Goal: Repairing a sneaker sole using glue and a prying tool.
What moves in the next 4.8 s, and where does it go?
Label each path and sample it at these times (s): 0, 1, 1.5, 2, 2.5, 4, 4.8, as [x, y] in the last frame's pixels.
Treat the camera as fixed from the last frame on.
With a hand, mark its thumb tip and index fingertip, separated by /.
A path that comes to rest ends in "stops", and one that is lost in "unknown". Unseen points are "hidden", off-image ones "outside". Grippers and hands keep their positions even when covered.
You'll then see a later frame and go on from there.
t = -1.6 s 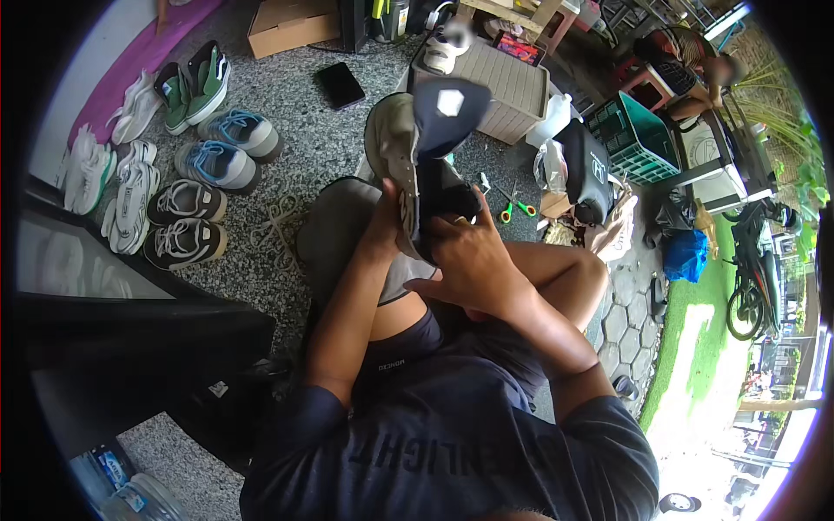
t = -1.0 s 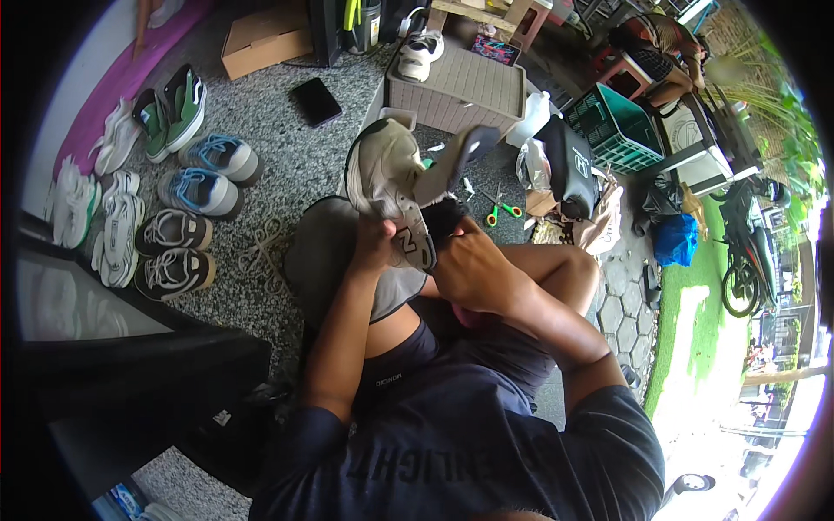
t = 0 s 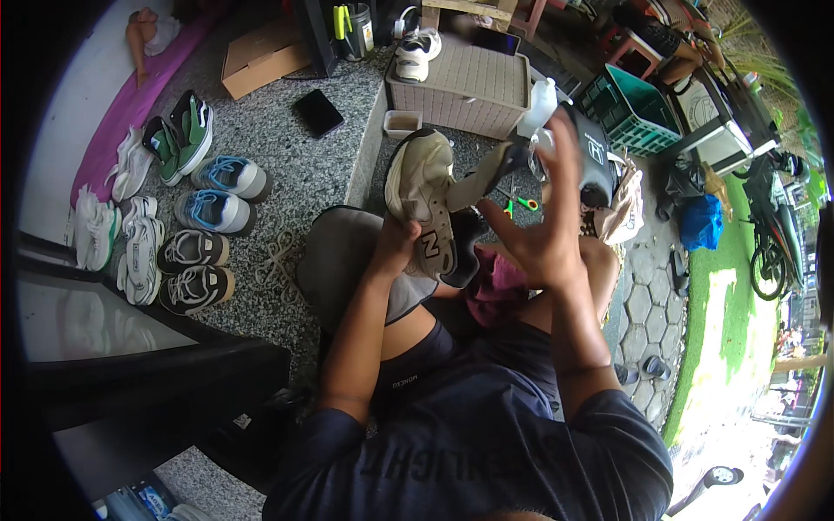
white sneaker with black sole: [425, 202] [401, 203] [395, 206] [452, 223] [487, 216] [513, 150] [491, 166]
left hand: [410, 223]/[416, 190] [360, 208]/[408, 179] [328, 205]/[381, 172] [361, 133]/[423, 94] [422, 108]/[461, 84] [477, 82]/[481, 59] [462, 94]/[467, 72]
right hand: [511, 168]/[531, 140] [433, 289]/[412, 271] [438, 286]/[450, 205] [490, 284]/[485, 229] [515, 276]/[514, 215] [533, 194]/[522, 130] [512, 196]/[497, 131]

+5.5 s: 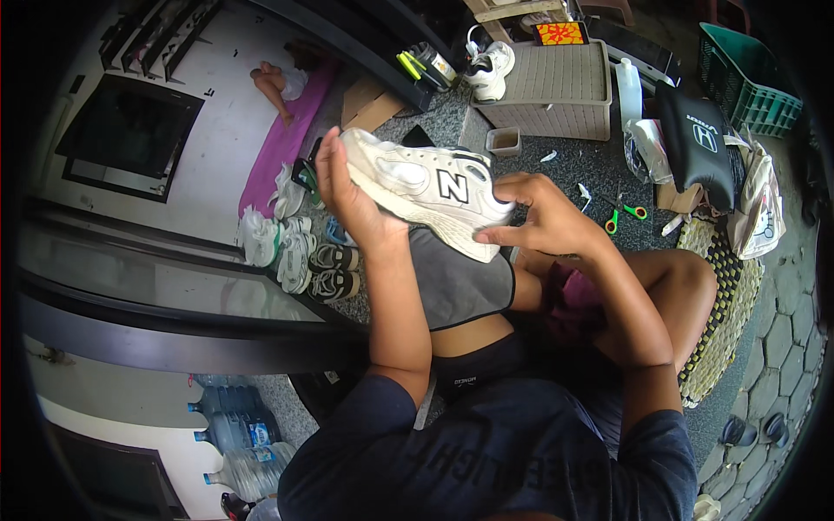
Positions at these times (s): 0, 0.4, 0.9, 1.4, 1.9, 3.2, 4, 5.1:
white sneaker with black sole: [427, 193] [433, 204] [452, 185] [457, 176] [459, 178] [452, 176] [461, 185] [417, 213]
left hand: [330, 143]/[334, 129] [349, 147]/[354, 140] [377, 152]/[355, 118] [399, 169]/[363, 125] [394, 198]/[360, 135] [461, 234]/[342, 147] [426, 228]/[360, 145] [319, 209]/[342, 161]
right hand: [486, 238]/[492, 208] [485, 249]/[482, 234] [499, 191]/[487, 186] [518, 166]/[482, 169] [518, 171]/[485, 176] [509, 176]/[478, 170] [523, 172]/[488, 178] [479, 259]/[484, 240]

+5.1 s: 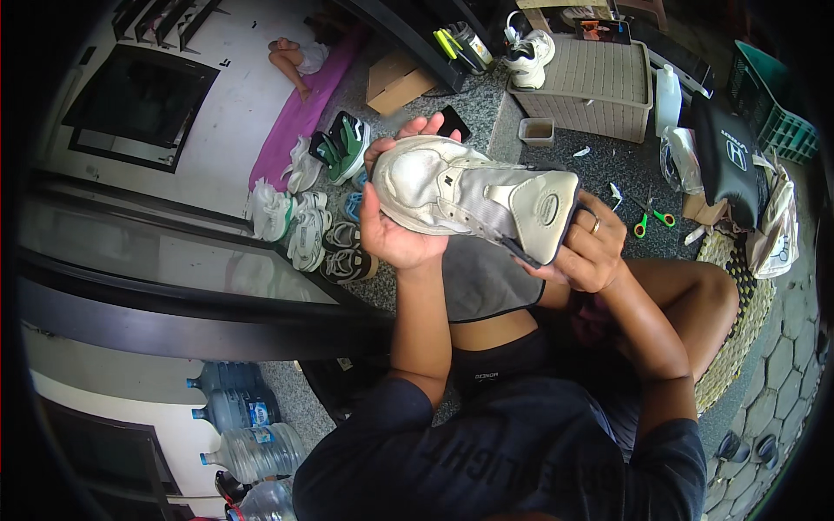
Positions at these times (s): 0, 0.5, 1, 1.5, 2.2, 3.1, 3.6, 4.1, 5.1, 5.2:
white sneaker with black sole: [469, 198] [450, 199] [448, 221] [448, 196] [465, 180] [457, 192] [459, 190] [459, 204] [437, 329] [431, 325]
left hand: [357, 184]/[388, 132] [340, 154]/[365, 123] [340, 162]/[341, 144] [341, 186]/[366, 132] [392, 178]/[397, 101] [389, 163]/[396, 116] [397, 174]/[399, 126] [382, 188]/[398, 144] [382, 325]/[437, 268] [386, 322]/[432, 256]
right hand: [525, 253]/[536, 234] [507, 289]/[489, 283] [484, 336]/[485, 331] [497, 278]/[503, 280] [511, 253]/[533, 225] [511, 235]/[528, 222] [511, 240]/[526, 224] [513, 231]/[526, 226] [585, 215]/[570, 200] [583, 214]/[572, 203]

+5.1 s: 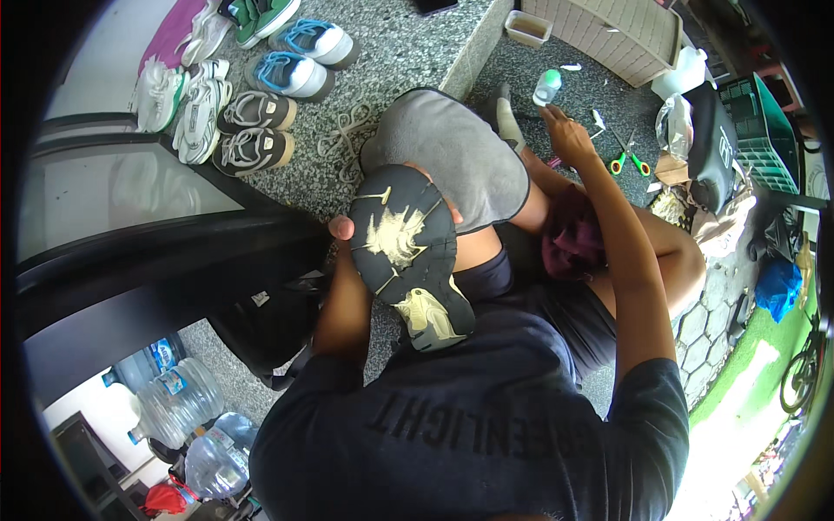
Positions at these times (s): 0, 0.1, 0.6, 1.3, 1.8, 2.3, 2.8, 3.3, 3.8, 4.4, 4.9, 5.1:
white sneaker with black sole: [409, 254] [406, 250] [393, 246] [384, 145] [388, 159] [385, 162] [398, 165] [404, 157] [403, 157] [411, 155] [410, 155] [401, 153]
small black brush: hidden [546, 125] [577, 108] [553, 42] [554, 37] [518, 143] [475, 153] [469, 193] [469, 192] [490, 169] [492, 165] [466, 182]
left hand: [328, 250]/[406, 160] [339, 248]/[402, 143] [337, 358]/[301, 201] [420, 244]/[387, 169] [445, 252]/[381, 122] [435, 244]/[389, 122] [438, 235]/[412, 116] [441, 225]/[426, 110] [440, 224]/[426, 111] [441, 229]/[428, 116] [440, 229]/[425, 120] [438, 231]/[422, 122]
right hand: [556, 129]/[543, 108] [553, 128]/[543, 112] [588, 113]/[587, 103] [562, 41]/[559, 42] [565, 40]/[559, 36] [518, 124]/[515, 117] [482, 155]/[493, 165] [470, 201]/[506, 194] [469, 199]/[500, 193] [474, 191]/[501, 189] [474, 187]/[502, 185] [462, 196]/[495, 191]

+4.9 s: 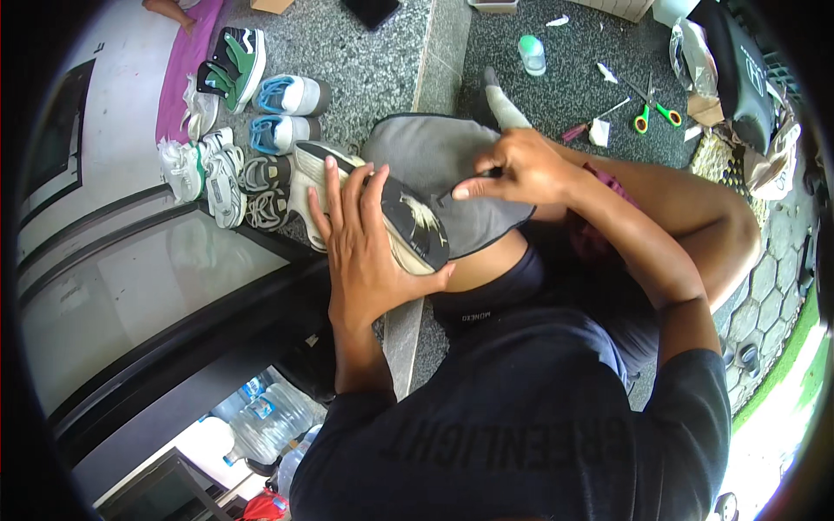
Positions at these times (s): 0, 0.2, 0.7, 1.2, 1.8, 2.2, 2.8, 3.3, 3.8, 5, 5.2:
white sneaker with black sole: [380, 206] [371, 208] [374, 212] [373, 216] [368, 214] [368, 215] [364, 216] [347, 222] [378, 220] [390, 223] [387, 220]
small black brush: [472, 182] [448, 211] [440, 219] [423, 229] [430, 226] [434, 223] [407, 202] [410, 207] [419, 231] [452, 211] [441, 219]
left hand: [437, 262]/[379, 169] [436, 265]/[376, 173] [434, 262]/[379, 173] [428, 264]/[372, 182] [430, 260]/[374, 170] [433, 264]/[370, 172] [442, 298]/[311, 196] [351, 232]/[272, 169] [349, 171]/[300, 115] [342, 181]/[316, 130] [342, 179]/[317, 131]
right hand: [452, 219]/[490, 200] [442, 232]/[482, 209] [433, 239]/[472, 212] [428, 245]/[454, 231] [439, 224]/[455, 208] [429, 243]/[471, 222] [400, 218]/[456, 201] [409, 276]/[435, 223] [418, 235]/[461, 222] [428, 244]/[465, 223] [433, 248]/[465, 225]

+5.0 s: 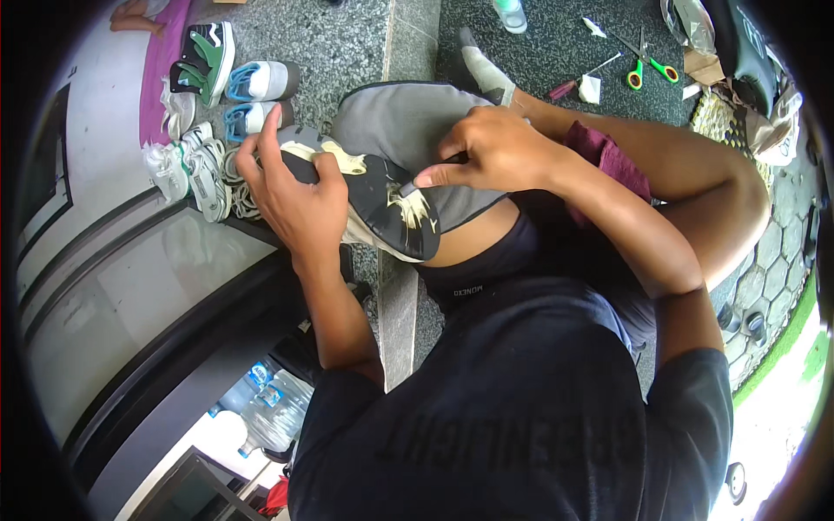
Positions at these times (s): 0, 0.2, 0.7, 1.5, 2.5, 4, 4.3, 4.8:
white sneaker with black sole: [365, 193] [362, 189] [350, 191] [355, 185] [355, 183] [349, 187] [359, 182] [363, 182]
small black brush: [430, 173] [418, 182] [433, 144] [354, 159] [360, 135] [483, 23] [528, 55] [556, 29]
left hand: [311, 155]/[275, 106] [310, 153]/[277, 107] [309, 144]/[235, 125] [301, 129]/[268, 92] [303, 133]/[277, 91] [299, 137]/[279, 96] [302, 132]/[283, 92] [304, 140]/[282, 104]
right hand: [406, 211]/[447, 185] [412, 215]/[447, 187] [432, 160]/[461, 152] [353, 131]/[374, 125] [360, 116]/[389, 113] [480, 23]/[499, 40] [516, 48]/[526, 49] [421, 182]/[392, 145]

